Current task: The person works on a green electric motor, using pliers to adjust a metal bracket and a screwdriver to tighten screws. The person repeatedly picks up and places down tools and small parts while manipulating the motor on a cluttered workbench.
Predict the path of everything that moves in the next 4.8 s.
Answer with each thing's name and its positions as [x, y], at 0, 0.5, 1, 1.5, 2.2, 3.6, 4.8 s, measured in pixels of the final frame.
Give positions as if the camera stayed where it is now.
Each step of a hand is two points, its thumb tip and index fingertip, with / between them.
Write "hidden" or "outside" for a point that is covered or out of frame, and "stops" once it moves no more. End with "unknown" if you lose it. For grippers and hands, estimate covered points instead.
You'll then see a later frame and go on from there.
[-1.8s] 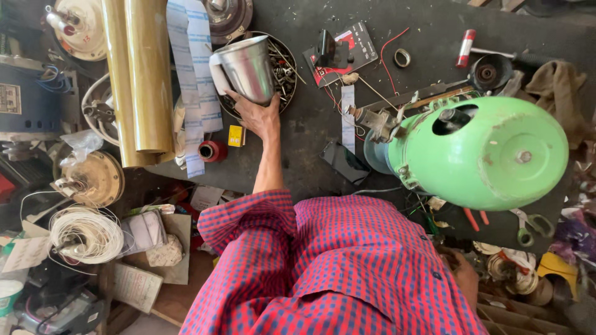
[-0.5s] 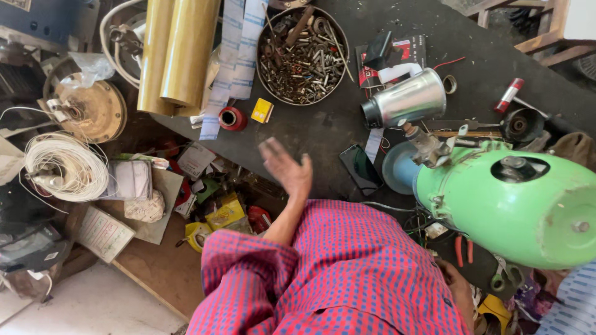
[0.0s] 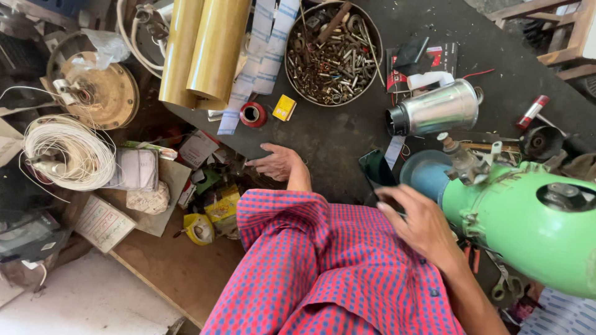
right hand: [382, 205]/[382, 193] [324, 103]/[321, 93] [327, 88]/[326, 83] [321, 98]/[319, 86] [322, 99]/[322, 88] [320, 95]/[321, 86] [387, 155]/[385, 145]

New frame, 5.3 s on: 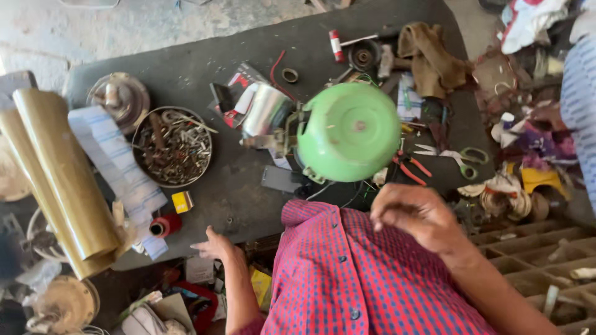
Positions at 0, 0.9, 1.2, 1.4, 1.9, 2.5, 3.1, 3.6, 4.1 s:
green electric motor: [346, 132] [338, 141] [331, 148] [330, 157] [315, 174] stops
small metal screw: [377, 226] [383, 115] [365, 112] [353, 113] [348, 133] [343, 136] [344, 134] hidden hidden
left hand: [208, 225]/[191, 246] [344, 131]/[291, 88] [338, 140]/[286, 104] [335, 151]/[284, 118] [311, 181]/[269, 144] [311, 183]/[270, 145] [312, 184]/[274, 142] stops
right hand: [383, 216]/[378, 214] [389, 119]/[386, 112] [372, 114]/[368, 108] [359, 116]/[355, 109] [354, 133]/[350, 126] [349, 138]/[345, 131] stops

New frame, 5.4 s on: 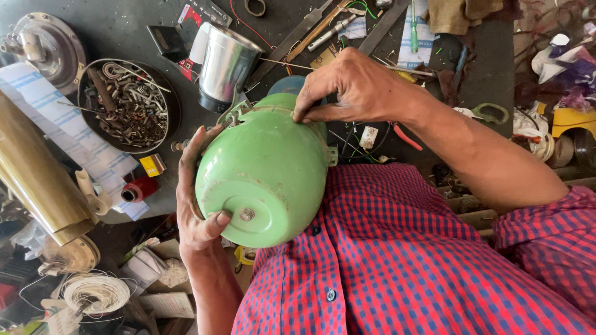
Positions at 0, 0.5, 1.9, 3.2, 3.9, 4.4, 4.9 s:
right hand: [308, 123]/[295, 115] [304, 123]/[295, 112] [392, 69]/[397, 63] [360, 76]/[357, 68] [301, 119]/[295, 107] [301, 120]/[295, 110] [303, 117]/[301, 106]

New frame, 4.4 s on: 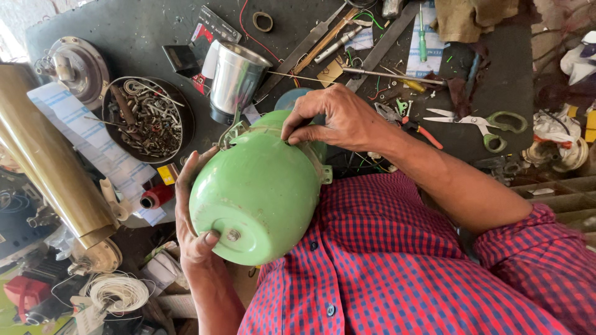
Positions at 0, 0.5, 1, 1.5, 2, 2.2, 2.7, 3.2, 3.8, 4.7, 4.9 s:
green electric motor: [258, 186] [259, 184] [262, 177] [266, 175] [267, 175] [265, 174] [256, 180] [252, 190] stops
green-handled screwdriver: [422, 39] [422, 39] [422, 39] [422, 39] [422, 39] [422, 39] [422, 33] [399, 30] [314, 118] stops
left hand: [216, 234]/[196, 151] [218, 231]/[198, 148] [222, 221]/[198, 140] [226, 215]/[202, 132] [228, 213]/[204, 131] [227, 213]/[203, 131] [211, 226]/[191, 143] [205, 239]/[190, 153] [208, 244]/[194, 156] stops
right hand: [290, 145]/[284, 134] [291, 142]/[290, 130] [283, 130]/[298, 120] [279, 128]/[298, 122] [284, 125]/[302, 115] [285, 121]/[301, 113] [413, 49]/[419, 29] [414, 34]/[406, 34] [327, 120]/[314, 106] stops

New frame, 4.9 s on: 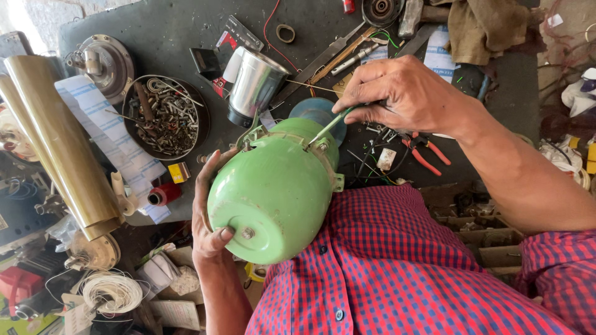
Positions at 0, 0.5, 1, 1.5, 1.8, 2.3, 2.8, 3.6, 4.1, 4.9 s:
green electric motor: [272, 188] [273, 190] [275, 191] [284, 189] [307, 176] [337, 148] [341, 145] [349, 138] [364, 146] [364, 146]
green-handled screwdriver: [332, 125] [330, 126] [326, 124] [318, 115] [329, 131] [357, 103] [361, 104] [407, 80] [328, 148] [241, 224]
left hand: [230, 230]/[219, 150] [230, 234]/[219, 153] [228, 234]/[220, 153] [230, 232]/[225, 148] [247, 226]/[234, 144] [277, 198]/[245, 124] [279, 200]/[250, 125] [287, 191]/[252, 117] [255, 198]/[231, 161] [226, 220]/[239, 232]
right hand: [349, 125]/[338, 110] [342, 127]/[337, 113] [335, 129]/[326, 119] [323, 134]/[316, 118] [332, 135]/[334, 124] [364, 106]/[352, 97] [375, 115]/[355, 106] [409, 89]/[405, 67] [452, 121]/[457, 98] [251, 225]/[248, 216]

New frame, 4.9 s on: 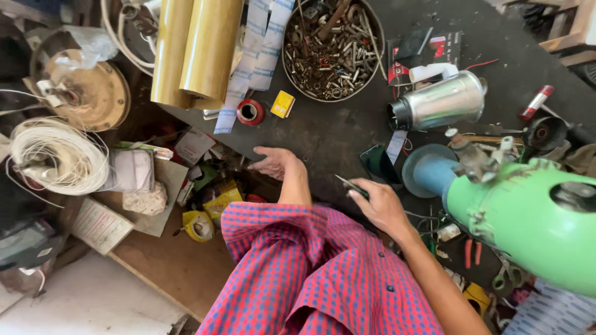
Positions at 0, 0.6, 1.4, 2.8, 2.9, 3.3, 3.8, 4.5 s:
green-handled screwdriver: [353, 187] [334, 140] stops
left hand: [256, 151]/[251, 170] [259, 155]/[261, 171] [259, 156]/[260, 173] stops
right hand: [351, 193]/[350, 182] [339, 110]/[338, 103] [321, 85]/[318, 76] [328, 85]/[330, 82] [332, 81]/[332, 82] [323, 89]/[321, 82] [321, 86]/[317, 82] [326, 78]/[329, 72]

